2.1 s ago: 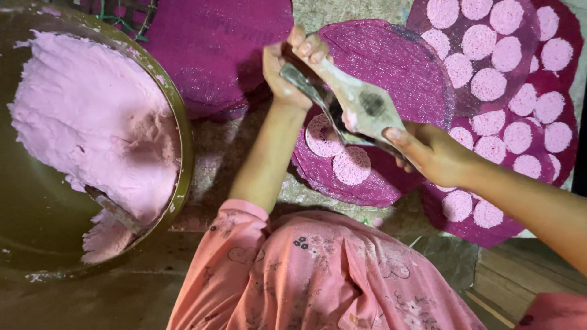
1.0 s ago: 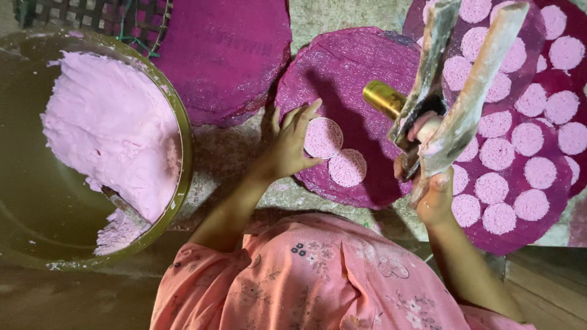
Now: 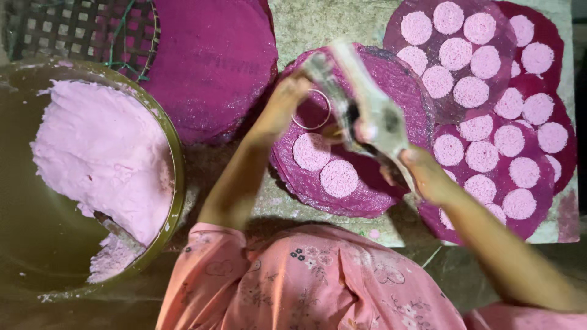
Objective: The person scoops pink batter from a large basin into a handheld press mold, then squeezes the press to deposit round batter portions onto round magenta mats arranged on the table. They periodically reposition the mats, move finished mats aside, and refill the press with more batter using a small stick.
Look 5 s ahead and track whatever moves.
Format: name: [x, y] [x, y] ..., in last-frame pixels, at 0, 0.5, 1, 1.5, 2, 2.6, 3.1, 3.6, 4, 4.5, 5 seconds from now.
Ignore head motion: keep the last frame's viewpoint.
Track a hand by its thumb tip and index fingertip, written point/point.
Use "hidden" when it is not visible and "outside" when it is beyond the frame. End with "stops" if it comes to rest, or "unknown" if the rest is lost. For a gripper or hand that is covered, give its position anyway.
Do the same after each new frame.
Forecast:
wooden batter press with brass nozzle: [369, 119] [312, 90] [323, 81] [327, 85] [319, 75] [399, 67] [458, 114] [333, 269] [227, 271] [75, 192] [56, 204]
thin white ring mold: [311, 108] [311, 108] [311, 108] [311, 108] [311, 108] [308, 109] [354, 71] [349, 71] stops
flat batter scooping stick: [119, 231] [119, 231] [119, 231] [119, 231] [119, 231] [119, 231] [119, 231] [119, 231] [119, 231] [119, 231] [125, 202]
left hand: [309, 83]/[321, 67] [216, 37]/[243, 52] [237, 24]/[258, 43] [244, 35]/[261, 50] [234, 14]/[258, 32] [321, 127]/[293, 79] [376, 115]/[377, 41] [325, 265]/[336, 248] [182, 260]/[198, 237] [108, 227]/[111, 210] [96, 211]/[81, 206]
right hand: [405, 149]/[381, 164] [345, 96]/[360, 125] [351, 89]/[363, 96] [352, 91]/[364, 110] [347, 85]/[353, 94] [426, 116]/[397, 112] [456, 169]/[434, 152] [389, 296]/[388, 237] [310, 305]/[312, 271] [137, 162]/[103, 139] [162, 183]/[163, 177]

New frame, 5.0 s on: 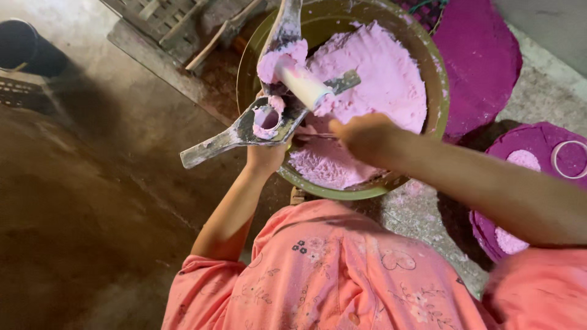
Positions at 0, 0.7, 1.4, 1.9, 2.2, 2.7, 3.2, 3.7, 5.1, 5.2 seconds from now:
wooden batter press with brass nozzle: [273, 103] [274, 107] [331, 121] [315, 105] [314, 109] [334, 125] [329, 121] [321, 105] [246, 35] [269, 43]
flat batter scooping stick: [316, 136] [337, 172] [352, 150] [370, 123] [370, 130] [406, 137] [393, 137] [357, 118] [335, 156] [335, 156]
left hand: [290, 127]/[288, 117] [292, 132]/[290, 121] [341, 144]/[343, 111] [321, 126]/[317, 81] [318, 125]/[324, 92] [346, 140]/[350, 112] [336, 135]/[345, 105] [331, 127]/[328, 77] [273, 68]/[266, 47] [291, 83]/[287, 60]
right hand: [343, 140]/[347, 136] [363, 190]/[347, 176] [381, 141]/[376, 136] [416, 142]/[411, 134] [397, 142]/[386, 129] [382, 141]/[376, 134] [367, 146]/[367, 136] [380, 134]/[373, 120] [352, 131]/[352, 109] [356, 119]/[359, 101]

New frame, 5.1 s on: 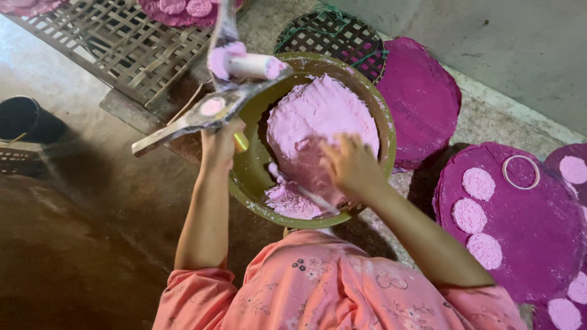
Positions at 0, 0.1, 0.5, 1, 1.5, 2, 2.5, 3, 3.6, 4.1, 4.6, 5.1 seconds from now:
wooden batter press with brass nozzle: [218, 93] [238, 98] [439, 203] [497, 297] [527, 267] [561, 286] [565, 261] [567, 279] [519, 253] [493, 217] [498, 218] [478, 217]
thin white ring mold: [521, 171] [521, 171] [521, 171] [521, 171] [521, 171] [521, 171] [521, 171] [450, 219] stops
round magenta mesh mat: [512, 220] [512, 220] [512, 220] [512, 220] [512, 220] [464, 205] [516, 218] stops
left hand: [244, 118]/[237, 101] [260, 129]/[255, 110] [392, 226]/[401, 212] [467, 307]/[493, 288] [496, 230]/[520, 216] [421, 161]/[421, 148] [422, 230]/[433, 182] [424, 242]/[447, 195] [478, 176]/[511, 168] [433, 141]/[451, 142] [448, 144]/[460, 148] [435, 145]/[447, 149]
right hand: [321, 165]/[320, 146] [324, 155]/[326, 139] [540, 182]/[496, 129] outside outside/[502, 284] outside/[514, 290] [574, 324]/[513, 269] outside/[516, 280] [568, 302]/[504, 296] [537, 251]/[501, 276] [535, 249]/[520, 277] [514, 246]/[501, 281]

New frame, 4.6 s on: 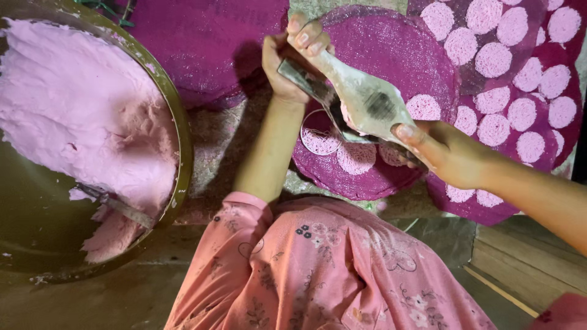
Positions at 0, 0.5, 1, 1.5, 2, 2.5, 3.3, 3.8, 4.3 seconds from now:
wooden batter press with brass nozzle: [360, 108] [341, 116] [349, 103] [413, 91] [444, 91] [365, 81] [341, 57] [346, 61] [332, 53]
thin white ring mold: [321, 132] [321, 132] [321, 132] [321, 132] [321, 84] stops
left hand: [273, 34]/[289, 34] [258, 44]/[273, 45] [263, 22]/[279, 32] [319, 147]/[317, 82] [324, 115]/[318, 40] outside/[291, 10] outside/[265, 0] outside/[270, 10] outside
right hand: [400, 128]/[401, 153] [384, 131]/[386, 165] [386, 121]/[385, 143] [453, 148]/[409, 122] [483, 145]/[432, 106] [400, 94]/[391, 129] [372, 72]/[379, 77] [374, 74]/[378, 87] [363, 68]/[362, 73]

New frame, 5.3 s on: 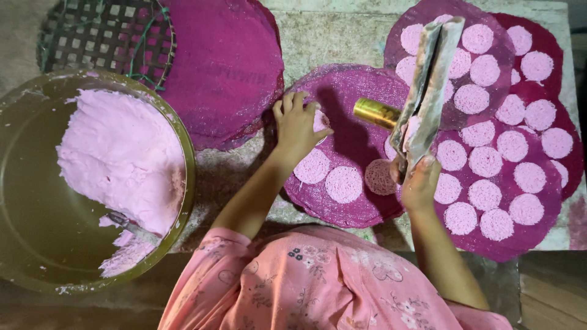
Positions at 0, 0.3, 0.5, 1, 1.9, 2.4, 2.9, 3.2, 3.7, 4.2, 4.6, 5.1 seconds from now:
wooden batter press with brass nozzle: [417, 119] [428, 122] [437, 125] [439, 125] [436, 126] [451, 131] [314, 277] [249, 302] [116, 221] [44, 219] [56, 211] [44, 170]
thin white ring mold: [312, 126] [309, 127] [309, 127] [308, 127] [307, 125] [347, 130] [349, 135] stops
flat batter scooping stick: [134, 228] [134, 228] [134, 228] [134, 228] [134, 228] [134, 228] [134, 228] [134, 228] [153, 211] [168, 198] [87, 145] [135, 177]
left hand: [331, 134]/[316, 107] [331, 122]/[328, 119] [324, 115]/[323, 116] [317, 127]/[312, 107] [318, 145]/[301, 100] [356, 154]/[354, 95] [304, 287]/[329, 254] [232, 270]/[246, 254] [95, 262]/[123, 236] [86, 235]/[75, 222] [84, 240]/[88, 223] [95, 190]/[95, 176]
right hand: [433, 162]/[399, 145] [439, 169]/[406, 147] [445, 171]/[411, 155] [447, 171]/[411, 160] [444, 171]/[410, 161] [447, 180]/[418, 169] [360, 245]/[360, 216] [293, 296]/[295, 265] [176, 147]/[157, 137] [195, 185]/[200, 183] [156, 125]/[128, 117] [165, 172]/[148, 153]

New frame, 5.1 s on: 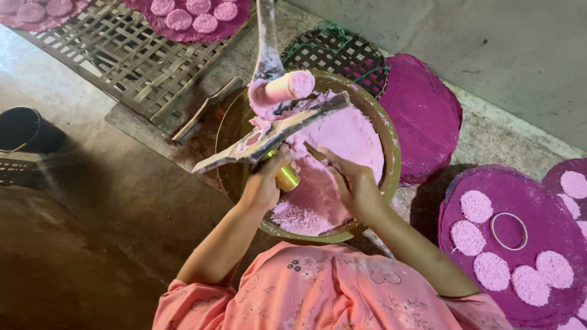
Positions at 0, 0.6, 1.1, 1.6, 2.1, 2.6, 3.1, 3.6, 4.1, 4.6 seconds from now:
wooden batter press with brass nozzle: [264, 126] [305, 150] [264, 131] [261, 122] [291, 161] [301, 160] [294, 162] [264, 128] [285, 151] [256, 143]
flat batter scooping stick: [330, 167] [362, 156] [342, 143] [361, 154] [385, 146] [368, 118] [355, 153] [302, 148] [354, 179] [303, 140]
left hand: [286, 159]/[285, 149] [312, 166]/[311, 121] [285, 142]/[277, 133] [272, 152]/[265, 135] [284, 190]/[297, 161] [303, 189]/[312, 150] [309, 173]/[303, 156] [280, 139]/[266, 118] [281, 154]/[279, 127] [265, 150]/[260, 131]
right hand: [335, 175]/[331, 154] [378, 165]/[373, 160] [369, 165]/[363, 146] [369, 175]/[351, 156] [409, 152]/[397, 146] [397, 120]/[380, 111] [332, 168]/[333, 161] [328, 172]/[316, 150] [342, 181]/[324, 154] [332, 158]/[318, 148]

